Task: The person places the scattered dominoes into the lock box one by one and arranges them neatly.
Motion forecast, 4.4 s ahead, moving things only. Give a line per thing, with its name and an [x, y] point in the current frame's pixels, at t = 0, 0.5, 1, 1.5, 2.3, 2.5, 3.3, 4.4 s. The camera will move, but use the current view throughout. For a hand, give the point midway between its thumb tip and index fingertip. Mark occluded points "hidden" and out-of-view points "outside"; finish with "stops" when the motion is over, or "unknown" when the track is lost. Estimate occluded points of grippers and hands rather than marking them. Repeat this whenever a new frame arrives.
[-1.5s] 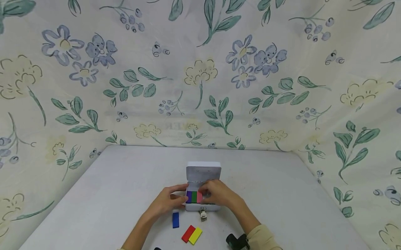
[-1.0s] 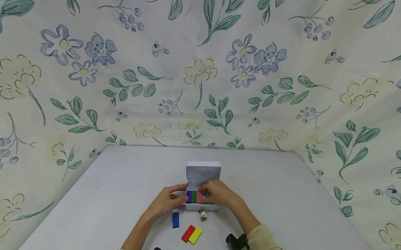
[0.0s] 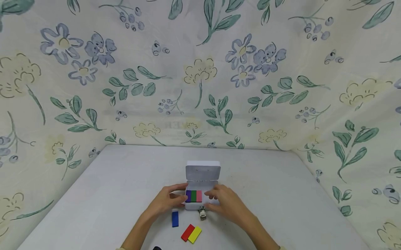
yellow domino: [195, 235] [195, 235] [195, 235] [195, 235] [195, 235] [195, 234] [196, 234] [202, 214]
right hand: [201, 201] [199, 219] [195, 227] [193, 234] [190, 236] [190, 237] [191, 237] [198, 217]

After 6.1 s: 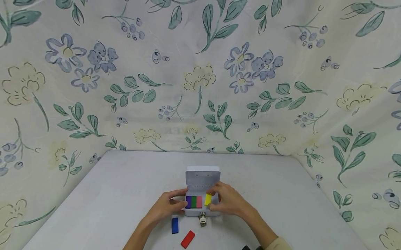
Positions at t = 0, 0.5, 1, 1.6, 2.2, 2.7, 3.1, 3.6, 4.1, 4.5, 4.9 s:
right hand: [204, 200] [205, 199] [203, 200] [201, 202] [201, 198] [200, 205] [192, 225] [190, 231] [187, 235] [186, 240] [185, 241]

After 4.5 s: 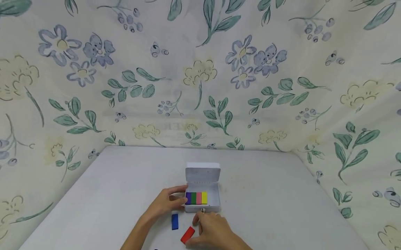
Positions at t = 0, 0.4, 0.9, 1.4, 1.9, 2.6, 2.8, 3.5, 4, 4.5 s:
red domino: [187, 235] [187, 235] [187, 233] [191, 230] [194, 221] [200, 214] [202, 212] [207, 203] [210, 198] [210, 197]
right hand: [186, 237] [185, 238] [184, 239] [187, 235] [191, 224] [196, 217] [198, 214] [204, 205] [207, 199] [207, 197]

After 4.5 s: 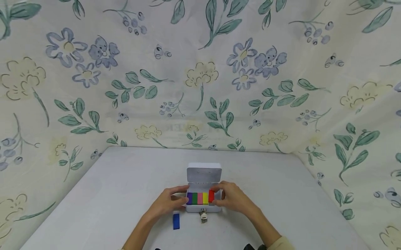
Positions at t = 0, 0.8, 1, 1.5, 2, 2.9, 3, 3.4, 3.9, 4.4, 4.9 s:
left hand: [185, 193] [186, 193] [185, 193] [186, 193] [185, 193] [186, 193] [186, 193] [185, 194] [185, 194] [179, 201] [175, 214]

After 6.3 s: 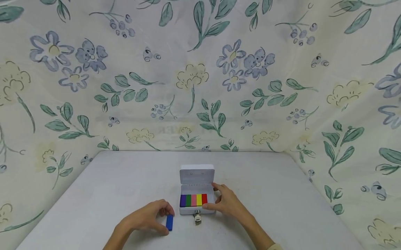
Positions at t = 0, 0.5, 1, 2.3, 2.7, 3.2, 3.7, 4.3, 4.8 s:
blue domino: [169, 222] [170, 211] [176, 199] [199, 195] [201, 195] [205, 195] [207, 196] [209, 196] [210, 197]
left hand: [167, 223] [168, 212] [173, 200] [195, 197] [198, 196] [200, 197] [202, 197] [204, 198] [205, 199]

